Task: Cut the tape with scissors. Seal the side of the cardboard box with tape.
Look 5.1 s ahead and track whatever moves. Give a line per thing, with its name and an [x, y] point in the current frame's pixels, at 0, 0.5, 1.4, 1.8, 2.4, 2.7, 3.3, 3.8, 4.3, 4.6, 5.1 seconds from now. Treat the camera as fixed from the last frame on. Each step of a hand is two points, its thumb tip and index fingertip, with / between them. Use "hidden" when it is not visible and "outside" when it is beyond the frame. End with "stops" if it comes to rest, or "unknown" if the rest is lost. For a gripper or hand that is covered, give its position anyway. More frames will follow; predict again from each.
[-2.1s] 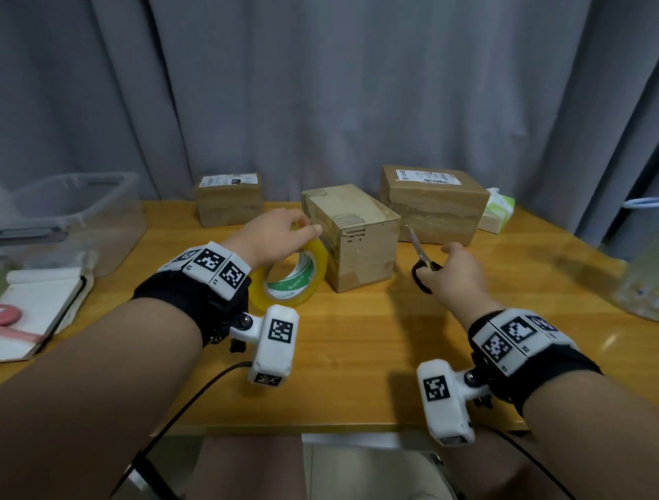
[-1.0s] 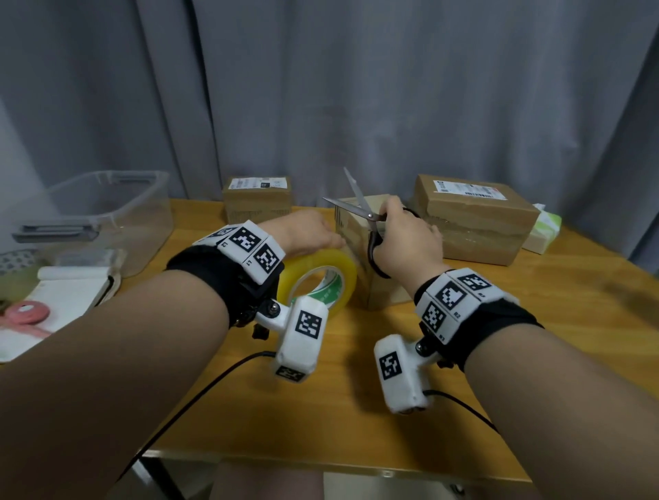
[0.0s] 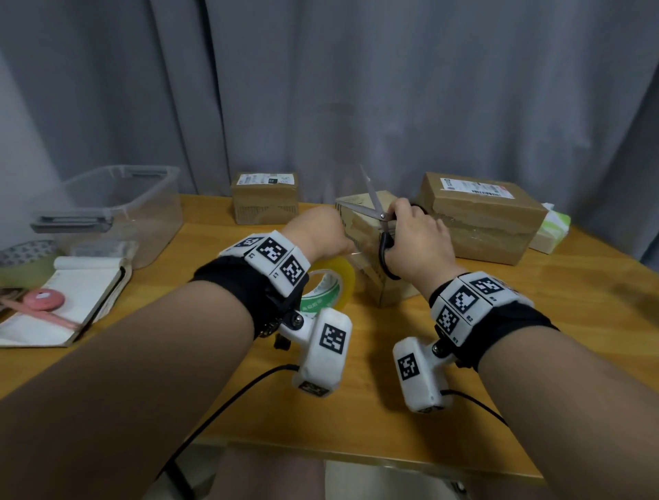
yellowish packing tape roll: [325, 285] [326, 278] [330, 274] [331, 273] [327, 274] [324, 275] [308, 283] [308, 281] [301, 279] [296, 279] [303, 290]
black-handled scissors: [383, 220] [416, 189] [394, 290] [393, 289] [393, 288] [394, 287] [402, 310] [384, 323] stops
light brown printed cardboard box: [373, 250] [373, 250] [373, 250] [373, 250] [373, 250] [373, 250] [373, 250] [373, 250] [375, 250] [377, 250] [393, 242]
left hand: [355, 246]/[336, 252] [353, 239]/[335, 243] [351, 251]/[336, 249] [355, 253]/[337, 246] [353, 252]/[337, 248] [351, 253]/[333, 250] [336, 245]/[332, 245] [337, 243]/[332, 244] [330, 241]/[328, 239] [326, 240]/[324, 239] [334, 253]/[336, 246]
right hand: [387, 238]/[389, 216] [380, 196]/[402, 202] [366, 277]/[383, 317] [362, 273]/[385, 314] [362, 281]/[390, 310] [363, 290]/[395, 311] [374, 333]/[405, 317] [377, 242]/[395, 254] [366, 241]/[380, 210] [371, 219]/[374, 205] [337, 261]/[347, 269]

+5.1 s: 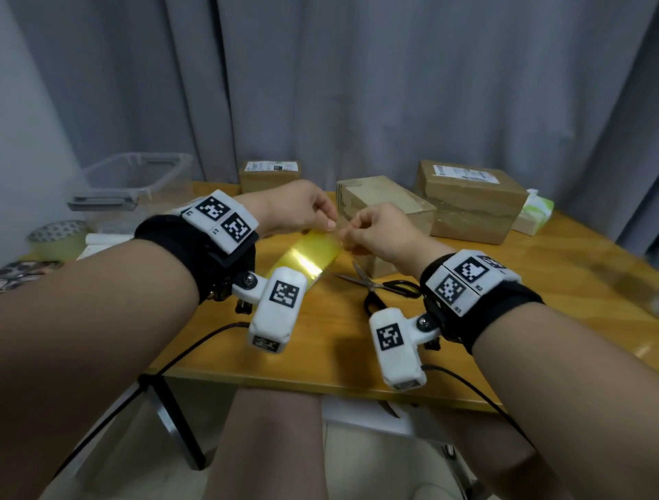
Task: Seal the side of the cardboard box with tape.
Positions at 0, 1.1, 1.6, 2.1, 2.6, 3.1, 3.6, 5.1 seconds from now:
yellowish packing tape roll: [309, 258] [438, 250] [443, 263] [436, 264] [431, 251] [424, 261] [410, 255] [304, 236]
light brown printed cardboard box: [385, 211] [385, 211] [385, 211] [385, 211] [385, 211] [374, 211] [377, 204] [367, 211]
left hand: [336, 226]/[338, 220] [403, 180]/[392, 193] [397, 181]/[382, 192] [388, 189]/[373, 193] [383, 195]/[370, 196] [378, 204]/[394, 202] [386, 193]/[373, 198] [324, 204]/[312, 210]
right hand: [339, 234]/[347, 239] [402, 206]/[417, 196] [408, 226]/[402, 216] [398, 229]/[399, 209] [392, 219]/[396, 211] [390, 226]/[389, 220] [381, 214]/[397, 222] [349, 189]/[345, 181]

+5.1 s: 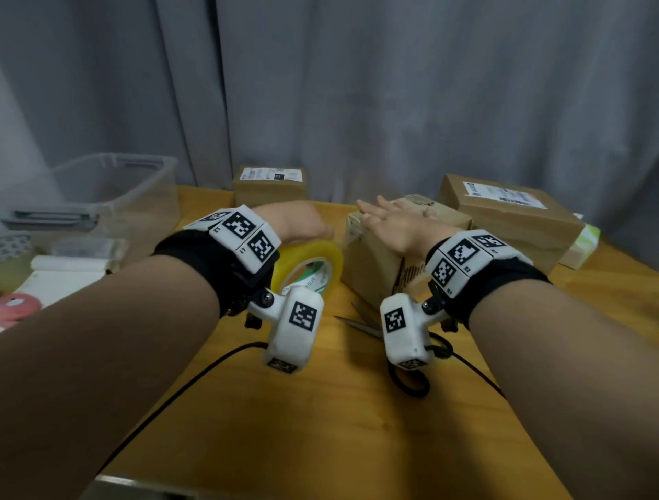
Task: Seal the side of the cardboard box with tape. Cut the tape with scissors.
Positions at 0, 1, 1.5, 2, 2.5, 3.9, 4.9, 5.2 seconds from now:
yellowish packing tape roll: [308, 269] [309, 268] [306, 259] [309, 258] [313, 271] [312, 281] [312, 287] [315, 282]
black-handled scissors: [383, 336] [383, 336] [383, 336] [383, 336] [383, 336] [383, 336] [439, 258] [384, 200]
light brown printed cardboard box: [396, 253] [400, 252] [401, 253] [412, 251] [415, 252] [407, 258] [413, 263] [405, 261]
left hand: [335, 231]/[319, 235] [340, 245]/[342, 225] [338, 235]/[334, 214] [340, 233]/[337, 225] [342, 240]/[342, 226] [346, 248]/[342, 227] [341, 246]/[338, 236] [345, 246]/[336, 236]
right hand: [366, 212]/[360, 200] [365, 209]/[378, 204] [366, 211]/[379, 203] [379, 225]/[383, 205] [375, 220]/[377, 206] [391, 202]/[388, 187] [435, 289]/[437, 265] [371, 217]/[403, 202]

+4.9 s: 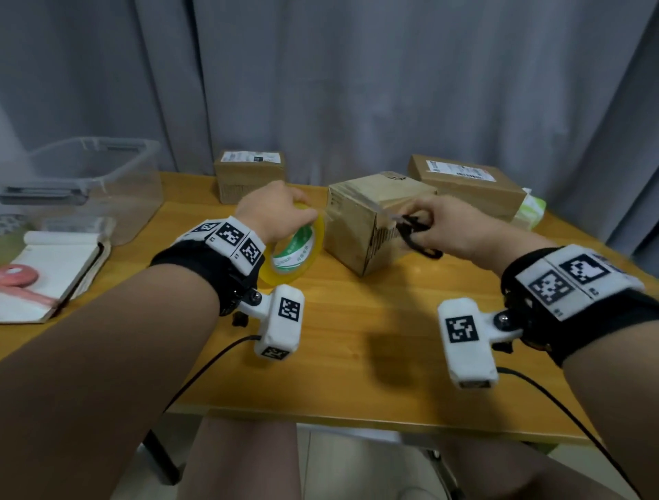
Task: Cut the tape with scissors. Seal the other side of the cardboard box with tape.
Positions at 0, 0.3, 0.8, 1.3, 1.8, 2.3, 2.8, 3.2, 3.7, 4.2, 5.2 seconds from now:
yellowish packing tape roll: [291, 249] [294, 245] [291, 244] [295, 231] [300, 229] [301, 229] [294, 229] [284, 236] [276, 242] [287, 229] [287, 229]
black-handled scissors: [402, 223] [353, 173] [335, 187] [384, 231] [361, 244] [360, 233] [360, 233] [372, 251] [367, 280] [362, 279] [362, 279]
light brown printed cardboard box: [376, 222] [371, 223] [373, 215] [372, 209] [372, 209] [372, 209] [372, 209] [372, 209] [372, 209] [364, 208] [357, 204]
left hand: [316, 211]/[313, 205] [319, 212]/[311, 205] [316, 199]/[307, 211] [321, 201]/[305, 208] [320, 209]/[304, 212] [318, 207]/[302, 208] [311, 208]/[297, 208] [295, 201]/[291, 203] [287, 198]/[287, 199] [288, 175]/[286, 178] [289, 175]/[288, 176]
right hand: [395, 242]/[395, 223] [340, 185]/[368, 172] [349, 194]/[349, 180] [354, 200]/[365, 249] [326, 223]/[352, 257] [333, 234]/[368, 249] [337, 236]/[351, 247] [352, 263]/[363, 261] [379, 299]/[366, 269] [317, 187]/[338, 178] [347, 213]/[342, 174]

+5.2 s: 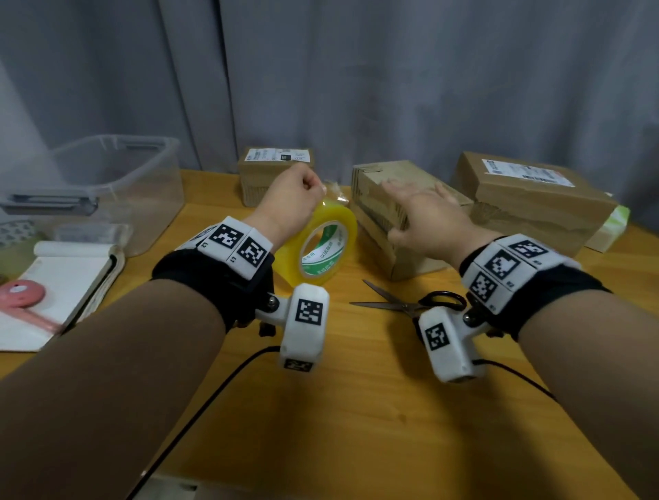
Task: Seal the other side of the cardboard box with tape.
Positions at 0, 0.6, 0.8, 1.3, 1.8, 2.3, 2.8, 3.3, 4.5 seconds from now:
yellowish packing tape roll: [317, 244] [321, 251] [321, 256] [326, 261] [345, 267] [347, 271] [324, 255] [245, 245] [239, 238]
light brown printed cardboard box: [404, 219] [413, 228] [413, 228] [413, 228] [413, 228] [413, 228] [413, 228] [403, 217] [393, 217]
left hand: [321, 180]/[320, 182] [338, 189]/[334, 190] [344, 192]/[339, 192] [359, 223]/[352, 203] [370, 212]/[360, 231] [375, 219]/[365, 230] [349, 216]/[332, 219] [319, 258]/[304, 235] [385, 198]/[371, 198]
right hand: [388, 226]/[383, 178] [331, 193]/[342, 185] [335, 198]/[348, 202] [366, 193]/[370, 201] [381, 217]/[394, 177] [377, 227]/[374, 221] [393, 212]/[402, 240] [400, 217]/[399, 183] [411, 184]/[398, 189]

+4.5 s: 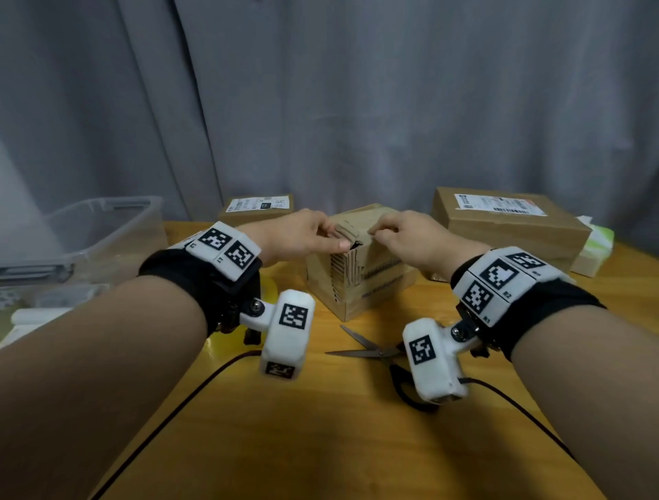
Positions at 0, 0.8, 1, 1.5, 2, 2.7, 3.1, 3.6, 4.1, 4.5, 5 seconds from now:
yellowish packing tape roll: [242, 325] [242, 325] [242, 325] [239, 323] [238, 301] [288, 288] [272, 262] [288, 279] [302, 288] [302, 294] [297, 301]
light brown printed cardboard box: [360, 262] [388, 264] [387, 264] [384, 267] [401, 288] [395, 296] stops
left hand: [350, 244]/[340, 243] [354, 233]/[344, 228] [356, 230]/[343, 225] [290, 301]/[256, 295] [261, 267]/[253, 264] [299, 200]/[303, 224] [289, 175]/[269, 231] [336, 237]/[292, 248] [346, 244]/[303, 249] [341, 244]/[301, 257] [339, 249]/[299, 262]
right hand: [376, 228]/[367, 233] [368, 231]/[384, 235] [362, 228]/[375, 230] [351, 254]/[373, 239] [366, 275]/[387, 256] [330, 202]/[351, 219] [362, 191]/[381, 211] [404, 233]/[420, 241] [417, 243]/[446, 228] [345, 244]/[353, 229] [378, 241]/[378, 224]

